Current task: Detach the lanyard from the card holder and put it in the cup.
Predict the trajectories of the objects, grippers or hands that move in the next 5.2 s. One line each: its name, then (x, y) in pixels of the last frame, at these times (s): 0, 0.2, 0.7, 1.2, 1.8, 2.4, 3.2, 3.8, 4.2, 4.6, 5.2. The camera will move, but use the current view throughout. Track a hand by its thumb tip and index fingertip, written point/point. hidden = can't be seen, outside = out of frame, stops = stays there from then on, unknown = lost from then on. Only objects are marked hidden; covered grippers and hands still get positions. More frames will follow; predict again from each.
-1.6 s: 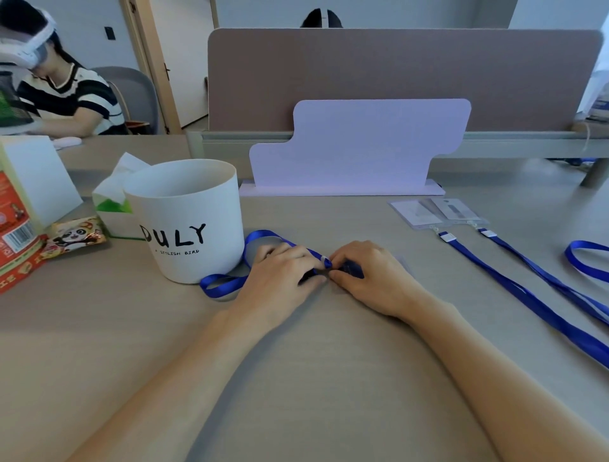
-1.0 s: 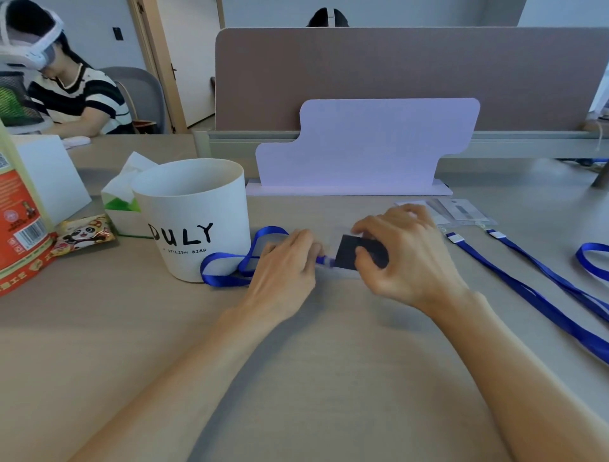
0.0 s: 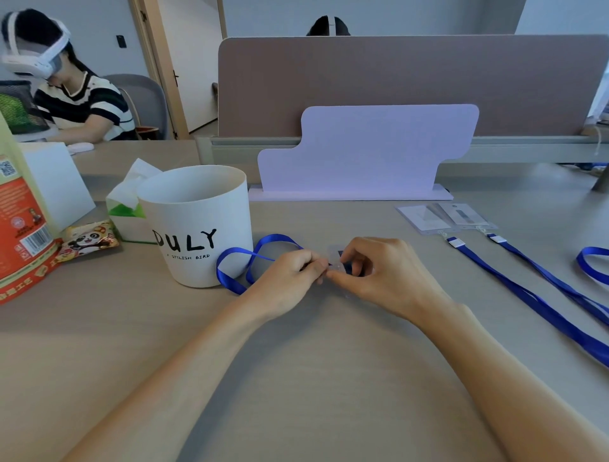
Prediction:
blue lanyard: (251, 261) (251, 259) (252, 263) (254, 266) (251, 273) (249, 278) (245, 283) (249, 280) (250, 279) (249, 277) (245, 278)
clear card holder with dark blue card: (346, 261) (348, 240) (329, 235) (308, 236) (300, 248) (300, 249) (295, 244) (299, 237) (303, 236) (321, 233) (335, 240)
left hand: (326, 257)/(327, 279) (320, 256)/(327, 273) (323, 254)/(339, 262) (324, 261)/(341, 256) (325, 267)/(344, 260) (326, 267)/(344, 260) (327, 263)/(335, 253) (318, 262)/(334, 257) (316, 263)/(337, 264) (327, 254)/(333, 255) (323, 256)/(329, 257)
right hand: (331, 269)/(349, 271) (331, 266)/(351, 278) (333, 265)/(339, 273) (333, 256)/(349, 261) (339, 266)/(344, 269) (339, 270)/(341, 270) (336, 267)/(332, 263) (330, 265)/(326, 267) (343, 264)/(333, 268) (347, 257)/(345, 263) (354, 253)/(347, 275)

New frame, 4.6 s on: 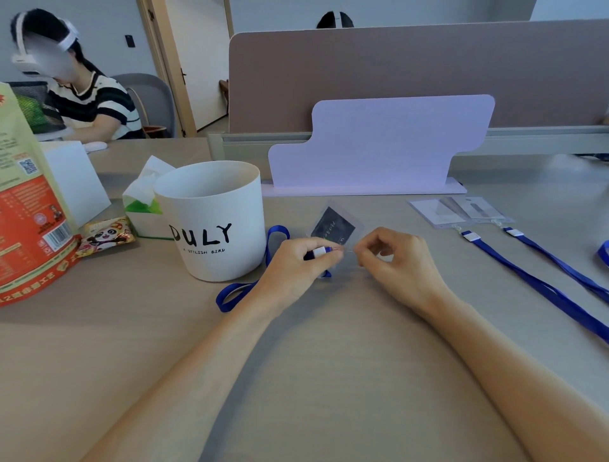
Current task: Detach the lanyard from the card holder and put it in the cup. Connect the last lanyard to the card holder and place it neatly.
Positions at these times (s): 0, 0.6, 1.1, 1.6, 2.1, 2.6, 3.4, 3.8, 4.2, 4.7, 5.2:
blue lanyard: (264, 271) (260, 272) (258, 268) (242, 281) (318, 226) (197, 108) (222, 188) hidden hidden hidden hidden
clear card holder with dark blue card: (334, 228) (348, 234) (358, 242) (352, 248) stops
blue lanyard: (604, 252) (604, 252) (604, 252) (604, 252) (604, 252) (604, 252) (604, 252) (604, 252) (604, 252) outside outside
left hand: (342, 248)/(347, 249) (336, 250)/(343, 252) (328, 233)/(329, 244) (291, 265)/(300, 247) (310, 203)/(320, 167) (150, 103)/(175, 69) (228, 144)/(254, 121) (477, 210)/(505, 194) outside outside outside
right hand: (361, 251)/(359, 257) (368, 247)/(361, 269) (390, 242)/(391, 254) (383, 247)/(377, 244) (312, 258)/(315, 214) (248, 122)/(223, 114) (307, 151)/(292, 127) (555, 189)/(551, 148) outside outside outside

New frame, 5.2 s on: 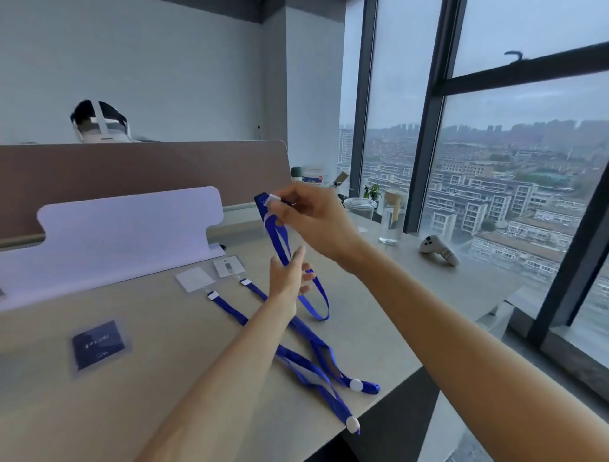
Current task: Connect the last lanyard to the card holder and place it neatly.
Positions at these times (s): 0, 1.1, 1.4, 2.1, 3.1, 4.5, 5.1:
clear card holder with dark blue card: (98, 345) (98, 345) (57, 398) (67, 406) (23, 422) (5, 424) (6, 430)
blue lanyard: (288, 253) (60, 345) (57, 338) (47, 343) (44, 347) (78, 417) (70, 418)
left hand: (301, 250)/(294, 257) (73, 367)/(84, 340) (35, 394)/(37, 385) (52, 407)/(55, 366) (23, 383)/(30, 378) (16, 373)/(12, 406) (19, 370)/outside
right hand: (275, 203)/(271, 206) (142, 325)/(142, 317) (129, 326)/(104, 326) (104, 339)/(106, 313) (75, 346)/(83, 356) (38, 395)/(57, 406) (39, 381)/(57, 388)

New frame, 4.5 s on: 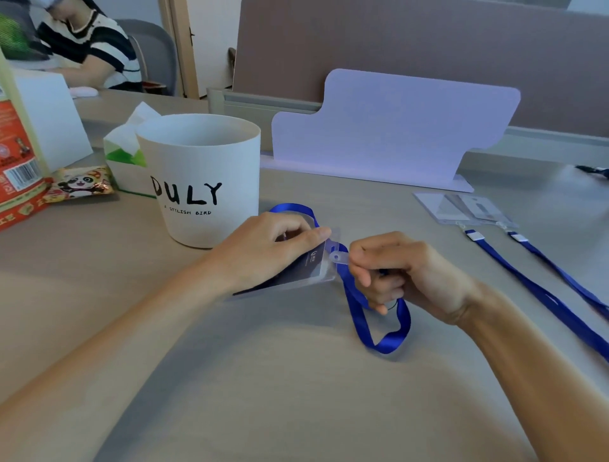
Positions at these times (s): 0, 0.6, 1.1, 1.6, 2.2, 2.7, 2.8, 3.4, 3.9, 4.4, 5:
clear card holder with dark blue card: (290, 269) (293, 274) (290, 281) (292, 293) (295, 303) (295, 299) (295, 297) (289, 298) (282, 317) stops
blue lanyard: (360, 303) (355, 298) (350, 301) (372, 296) (368, 289) (375, 277) (375, 278) (368, 249) (344, 227) (348, 237) (350, 237)
left hand: (326, 226)/(310, 256) (328, 223)/(304, 254) (326, 228)/(322, 252) (327, 252)/(327, 247) (333, 251)/(322, 254) (340, 237)/(342, 240) (339, 236)/(343, 238) (338, 239)/(338, 248) (336, 265)/(328, 274) (331, 269)/(327, 278) (335, 265)/(327, 275)
right hand: (351, 262)/(371, 284) (356, 245)/(379, 265) (345, 246)/(353, 262) (337, 247)/(332, 232) (342, 235)/(331, 224) (353, 221)/(341, 226) (362, 215)/(344, 225) (369, 206)/(353, 201) (360, 222)/(348, 227) (350, 242)/(353, 253) (333, 263)/(332, 255)

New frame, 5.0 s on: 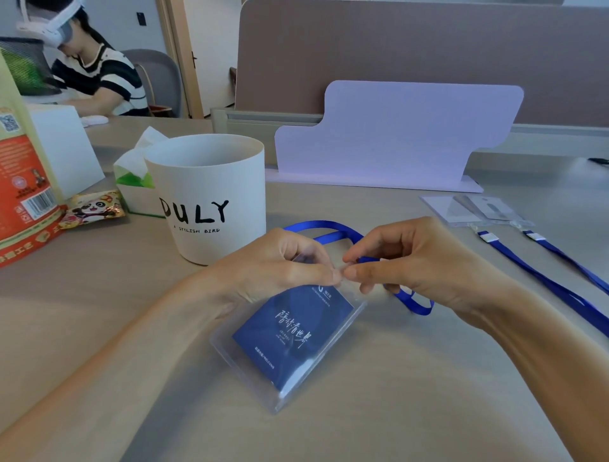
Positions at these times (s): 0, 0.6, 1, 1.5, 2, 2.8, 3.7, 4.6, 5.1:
clear card holder with dark blue card: (290, 332) (293, 326) (286, 330) (285, 329) (319, 280) outside (434, 156) (414, 208) (425, 206)
blue lanyard: (360, 248) (356, 250) (357, 249) (355, 252) (388, 286) outside (492, 366) (456, 350) (451, 332)
left hand: (347, 277)/(338, 287) (347, 271)/(335, 279) (335, 271)/(336, 279) (336, 269)/(335, 274) (323, 289)/(336, 263) outside/(576, 179) (428, 179)/(425, 174) (411, 221)/(433, 218) (413, 211)/(446, 193)
right hand: (344, 274)/(343, 267) (343, 267)/(337, 260) (342, 267)/(337, 257) (334, 266)/(332, 264) (367, 245)/(365, 244) outside (461, 179)/(446, 192) (451, 232)/(439, 232) (478, 246)/(466, 239)

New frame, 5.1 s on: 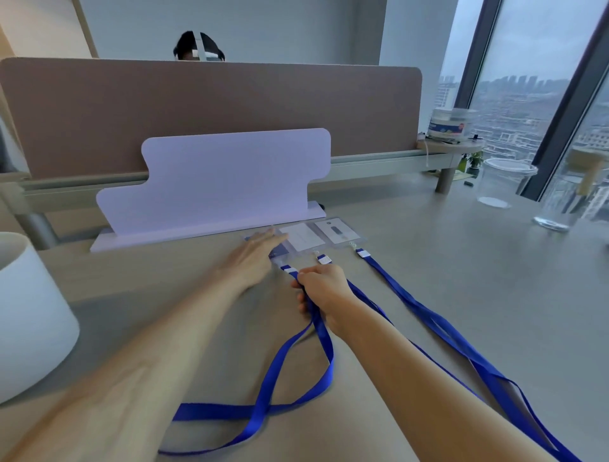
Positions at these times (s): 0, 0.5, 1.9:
blue lanyard: (295, 373) (315, 366) outside
left hand: (257, 255)/(285, 230) (264, 273)/(277, 255) (346, 353)/(341, 314)
right hand: (308, 282)/(296, 280) (347, 320)/(333, 302) outside

